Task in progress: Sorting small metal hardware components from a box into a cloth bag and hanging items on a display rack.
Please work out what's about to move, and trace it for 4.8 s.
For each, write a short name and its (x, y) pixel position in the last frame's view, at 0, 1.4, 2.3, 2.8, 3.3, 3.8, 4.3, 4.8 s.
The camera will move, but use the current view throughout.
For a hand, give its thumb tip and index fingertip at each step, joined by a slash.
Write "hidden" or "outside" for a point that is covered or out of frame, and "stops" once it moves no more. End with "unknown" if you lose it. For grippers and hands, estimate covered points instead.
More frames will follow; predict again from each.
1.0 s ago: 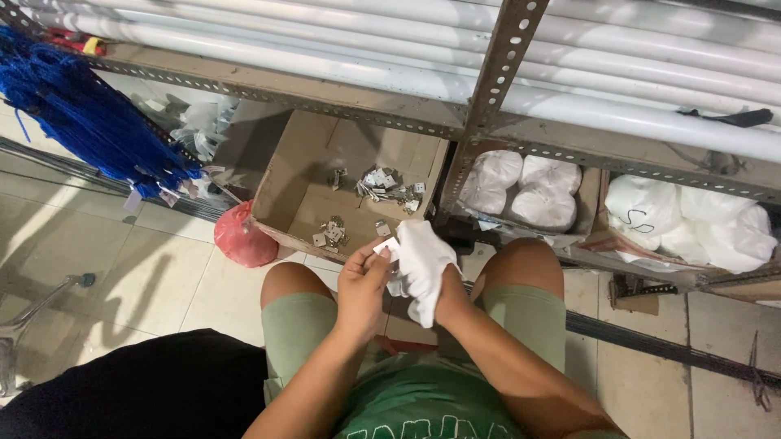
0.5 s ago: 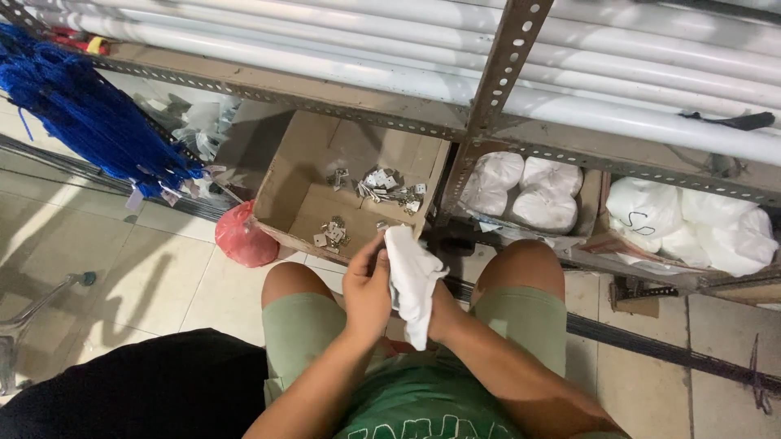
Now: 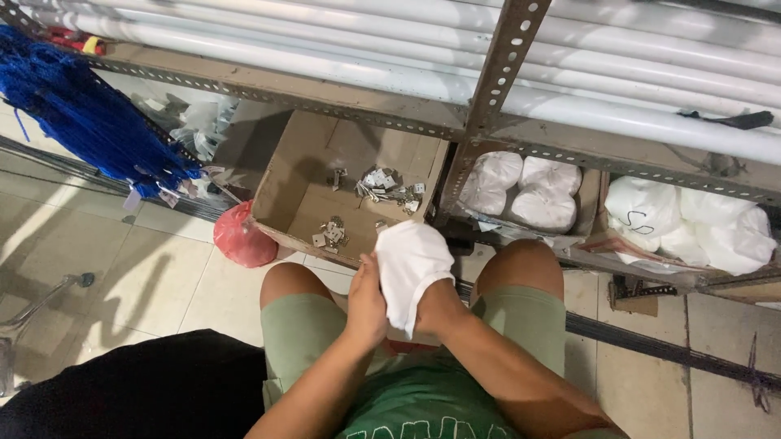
white cloth: (411, 266) (414, 271) (414, 271) (414, 269) (451, 275) (381, 232) (407, 251) (407, 251)
small hardware packet with white label: hidden (370, 244) hidden hidden (322, 243) (302, 235) (256, 134) hidden
left hand: (360, 262)/(381, 247) (357, 249)/(368, 239) (374, 249)/(392, 243) (383, 250)/(388, 240) (319, 243)/(317, 231) (307, 235)/(303, 228) (282, 134)/(277, 128) unknown
right hand: (403, 270)/(403, 267) (406, 271)/(405, 269) (411, 273)/(411, 270) (415, 271)/(414, 269) (459, 267)/(456, 267) (383, 242)/(390, 234) (285, 137)/(286, 108) unknown

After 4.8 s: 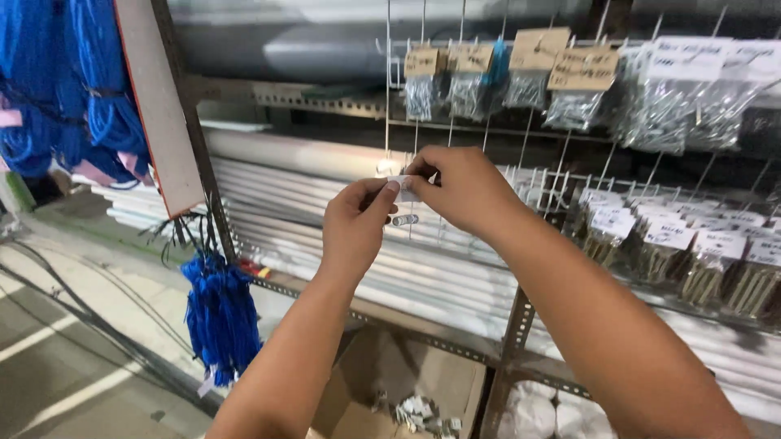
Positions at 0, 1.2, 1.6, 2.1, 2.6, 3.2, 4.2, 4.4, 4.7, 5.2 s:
left hand: (394, 186)/(393, 186) (397, 191)/(395, 190) (410, 201)/(409, 206) (415, 195)/(408, 206) (406, 232)/(398, 234) (379, 436)/outside (354, 413)/(357, 427) (353, 411)/(352, 419) (360, 407)/(359, 413) (366, 408)/(366, 413)
right hand: (413, 183)/(409, 179) (413, 183)/(412, 184) (421, 176)/(420, 182) (428, 175)/(431, 184) (428, 195)/(435, 187) outside outside outside outside outside

